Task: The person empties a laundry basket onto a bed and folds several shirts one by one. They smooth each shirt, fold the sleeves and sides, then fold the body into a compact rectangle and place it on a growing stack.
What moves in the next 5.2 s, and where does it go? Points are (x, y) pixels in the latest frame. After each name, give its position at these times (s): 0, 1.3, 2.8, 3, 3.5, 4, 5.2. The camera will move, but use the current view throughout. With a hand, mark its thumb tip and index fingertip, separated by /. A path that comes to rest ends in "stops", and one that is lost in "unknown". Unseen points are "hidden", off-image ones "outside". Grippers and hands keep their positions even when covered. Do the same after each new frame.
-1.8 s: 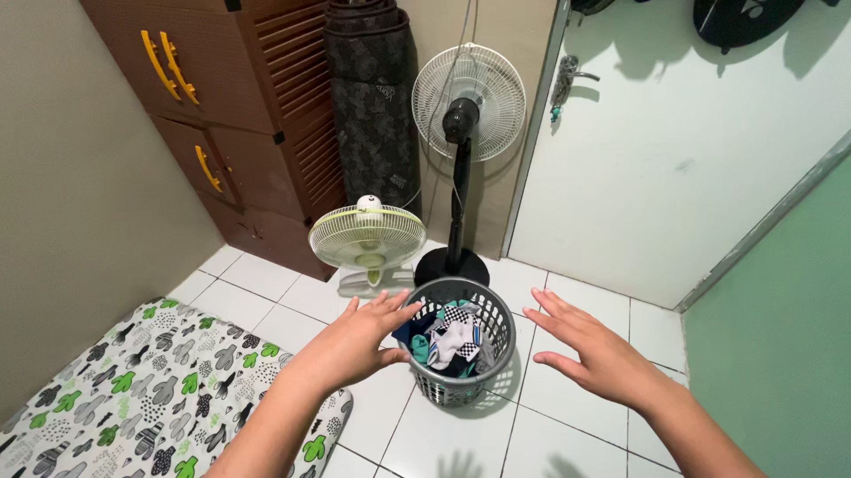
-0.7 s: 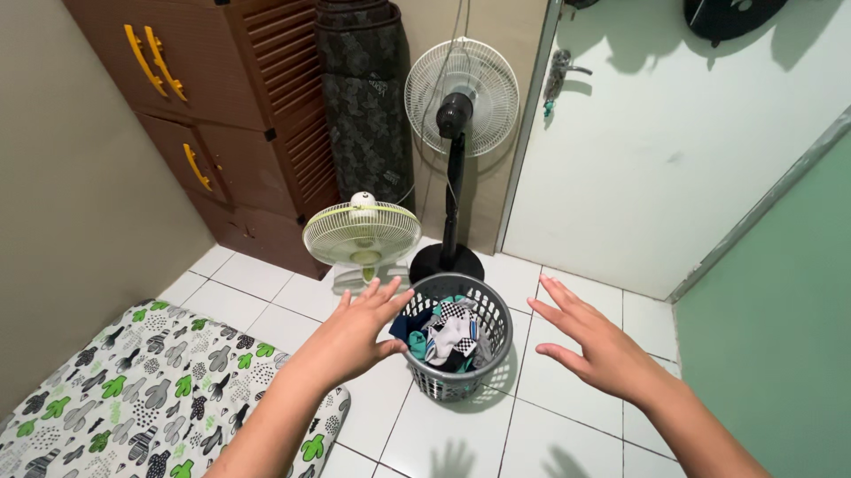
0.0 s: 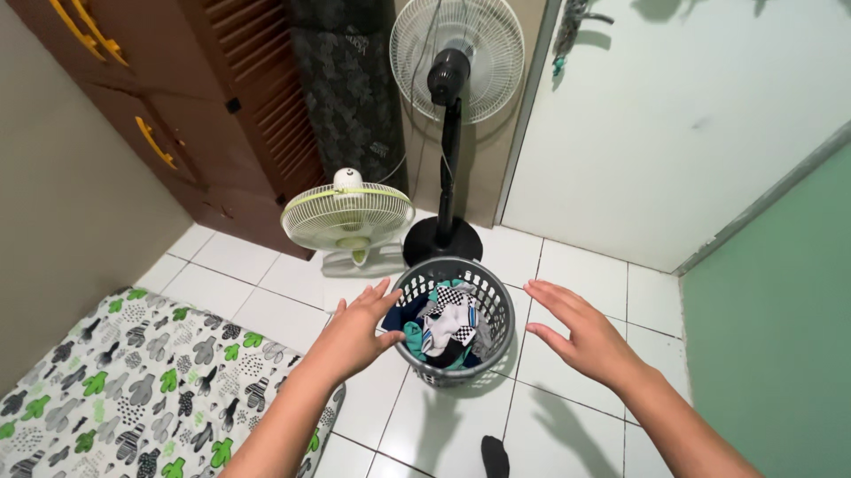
gray plastic laundry basket: (449, 321) (438, 366) (404, 384) (382, 383) (321, 375) (274, 367) (179, 360)
pile of mixed clothes: (443, 325) (443, 325) (376, 383) (355, 385) (284, 391) (229, 384) (100, 359)
left hand: (401, 342)/(399, 291) (376, 346)/(351, 326) (299, 388)/(292, 376) (275, 409)/(268, 396) (195, 441)/(172, 439) (165, 425)/(160, 416) (97, 356)/(94, 362)
right hand: (530, 331)/(526, 289) (472, 331)/(496, 299) (439, 338)/(446, 341) (417, 334)/(425, 333) (342, 310)/(348, 315) (271, 311)/(276, 309) (247, 280)/(278, 277)

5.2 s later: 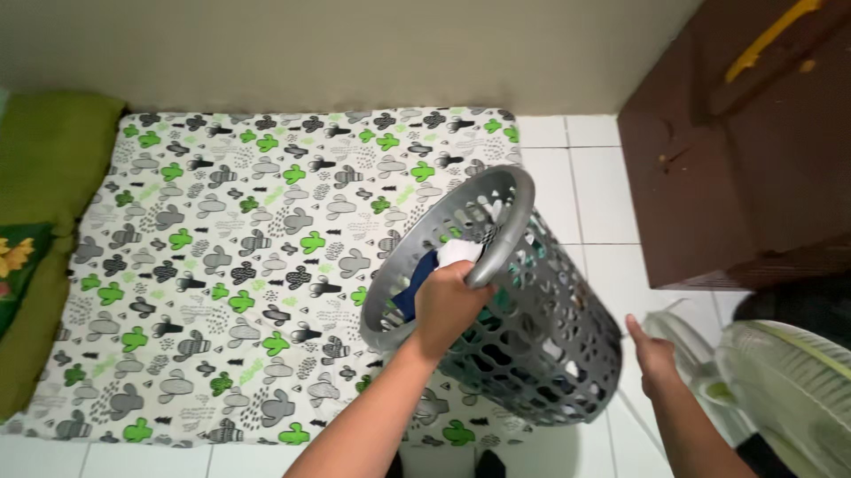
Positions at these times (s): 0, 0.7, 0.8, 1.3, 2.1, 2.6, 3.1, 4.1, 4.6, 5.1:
gray plastic laundry basket: (499, 303) (507, 277) (510, 275) (495, 270) (470, 198) (483, 211) (456, 241) (444, 280) (490, 335) (541, 454)
pile of mixed clothes: (495, 303) (509, 283) (511, 282) (481, 280) (458, 263) stops
left hand: (494, 287)/(484, 283) (410, 243)/(405, 236) (408, 244)/(403, 236) (398, 272)/(381, 259) (396, 283)/(394, 277) (401, 302)/(401, 302) (334, 252)/(325, 239) (400, 346)/(435, 347) (380, 299)/(368, 251) (440, 371)/(446, 362)
right hand: (627, 315)/(644, 339) (621, 275)/(622, 287) (620, 261)/(625, 275) (583, 231)/(612, 243) (419, 183)/(452, 152) (414, 222)/(453, 152) (549, 218)/(588, 191) (537, 313)/(533, 326) (555, 420)/(554, 419) outside

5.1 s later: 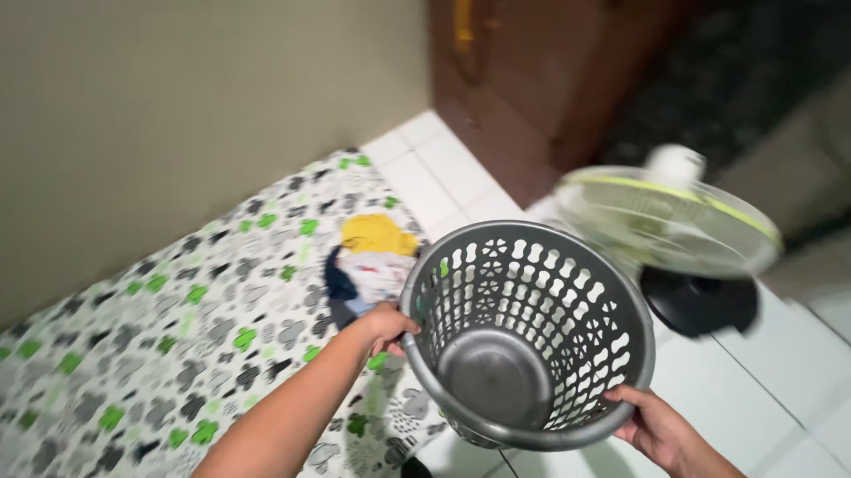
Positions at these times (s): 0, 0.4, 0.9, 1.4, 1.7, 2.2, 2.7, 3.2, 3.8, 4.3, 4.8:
gray plastic laundry basket: (524, 335) (660, 398) (821, 467) outside (841, 463) (830, 453) (782, 413) (782, 413) hidden hidden hidden
left hand: (418, 330)/(420, 324) (558, 348)/(554, 339) (718, 395)/(706, 373) (739, 405)/(718, 373) (731, 404)/(711, 373) (723, 403)/(691, 371) (585, 342)/(557, 327) (450, 331)/(435, 322) (351, 342)/(346, 334) (347, 338)/(344, 328) (361, 287)/(351, 273)
right hand: (609, 396)/(601, 394) outside outside outside outside outside (809, 444)/outside (610, 330)/(650, 314) (433, 316)/(447, 292) (394, 284)/(405, 262) (383, 250)/(392, 236)

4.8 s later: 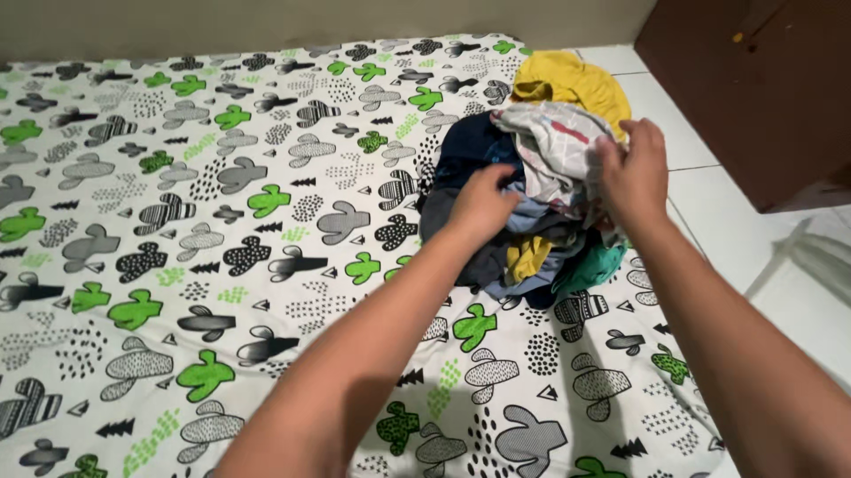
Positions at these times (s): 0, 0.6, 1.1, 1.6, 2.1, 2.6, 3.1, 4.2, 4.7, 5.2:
pile of mixed clothes: (535, 179) (538, 186) (549, 172) (540, 175) (515, 187) (501, 187) (493, 186) (485, 204) stops
light blue T-shirt: (535, 223) (535, 223) (535, 223) (535, 223) (535, 223) (571, 214) (575, 207) (576, 196) (578, 184) (569, 184)
left hand: (517, 199)/(507, 173) (521, 198)/(531, 152) (488, 185)/(437, 176) (453, 190)/(440, 189) (425, 164)/(372, 145) (457, 218)/(475, 191) (441, 197)/(449, 162) (547, 268)/(529, 216) (521, 179)/(535, 154) (500, 214)/(488, 175)
right hand: (602, 146)/(624, 131) (547, 232)/(571, 214) (573, 167)/(596, 140) (558, 195)/(584, 167) (508, 197)/(496, 166) (538, 200)/(544, 191) (520, 226)/(531, 205) (561, 201)/(564, 192) (535, 246)/(576, 185) (626, 168)/(622, 160)

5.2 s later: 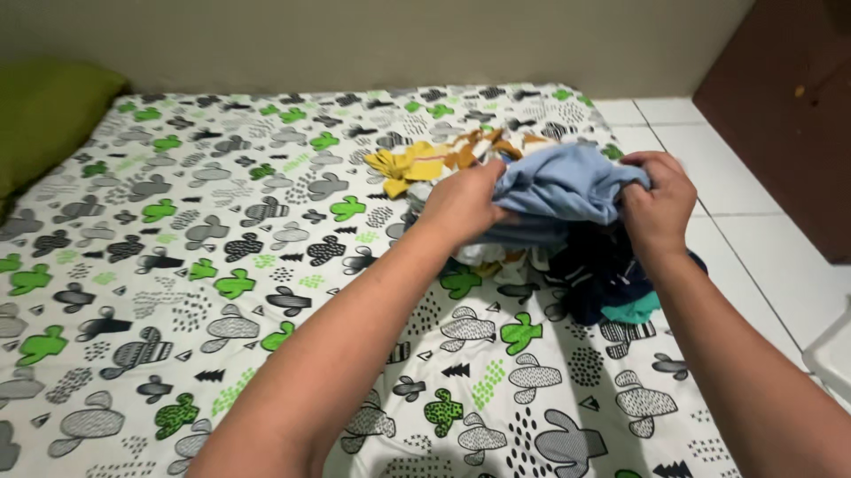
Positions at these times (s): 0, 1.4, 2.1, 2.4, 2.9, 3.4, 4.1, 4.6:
light blue T-shirt: (565, 189) (267, 206) (232, 194) (237, 228) (301, 355) (320, 362) (310, 348) (302, 353)
left hand: (503, 215)/(496, 180) (22, 111)/(34, 112) (15, 152)/(26, 144) outside (117, 240)/(130, 235) (224, 316)/(218, 293) (246, 369)/(254, 333) (159, 426)/(144, 432)
right hand: (631, 183)/(627, 176) (469, 151)/(466, 133) (436, 171)/(433, 154) (430, 158)/(435, 146) (454, 223)/(455, 212) (425, 267)/(433, 242) (313, 373)/(314, 336) outside/(373, 435)

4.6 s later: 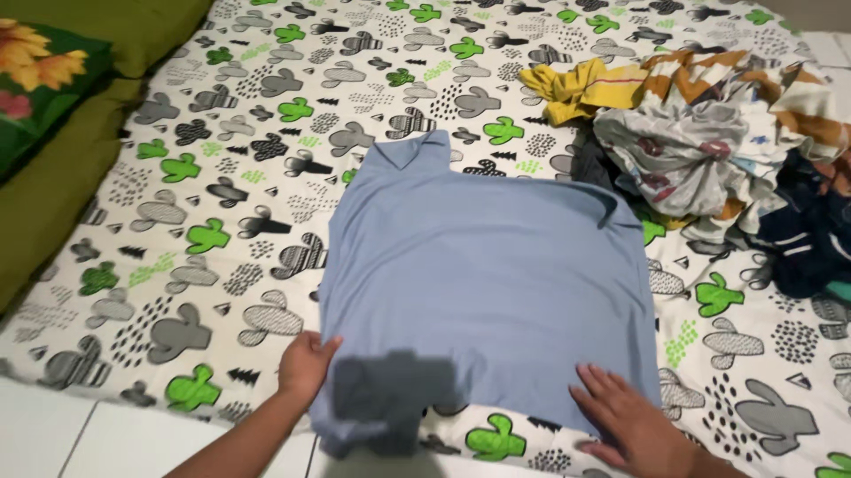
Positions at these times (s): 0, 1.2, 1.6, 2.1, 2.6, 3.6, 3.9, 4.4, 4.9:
light blue T-shirt: (485, 292) (502, 257) (497, 259) (498, 257) (497, 264) (488, 292) (498, 295) (485, 300) (495, 296)
left hand: (341, 341)/(322, 343) (340, 243)/(329, 236) (342, 264)/(330, 259) (314, 289)/(314, 267) (327, 311)/(298, 273) (437, 405)/(449, 363) (362, 352)/(367, 315) (339, 353)/(341, 340) (435, 283)/(431, 256)
right hand: (587, 444)/(581, 388) (657, 291)/(658, 310) (641, 335)/(637, 334) (671, 327)/(684, 335) (664, 337)/(684, 351) (643, 359)/(664, 322) (515, 336)/(516, 325) (430, 331)/(406, 320) (514, 286)/(519, 254)

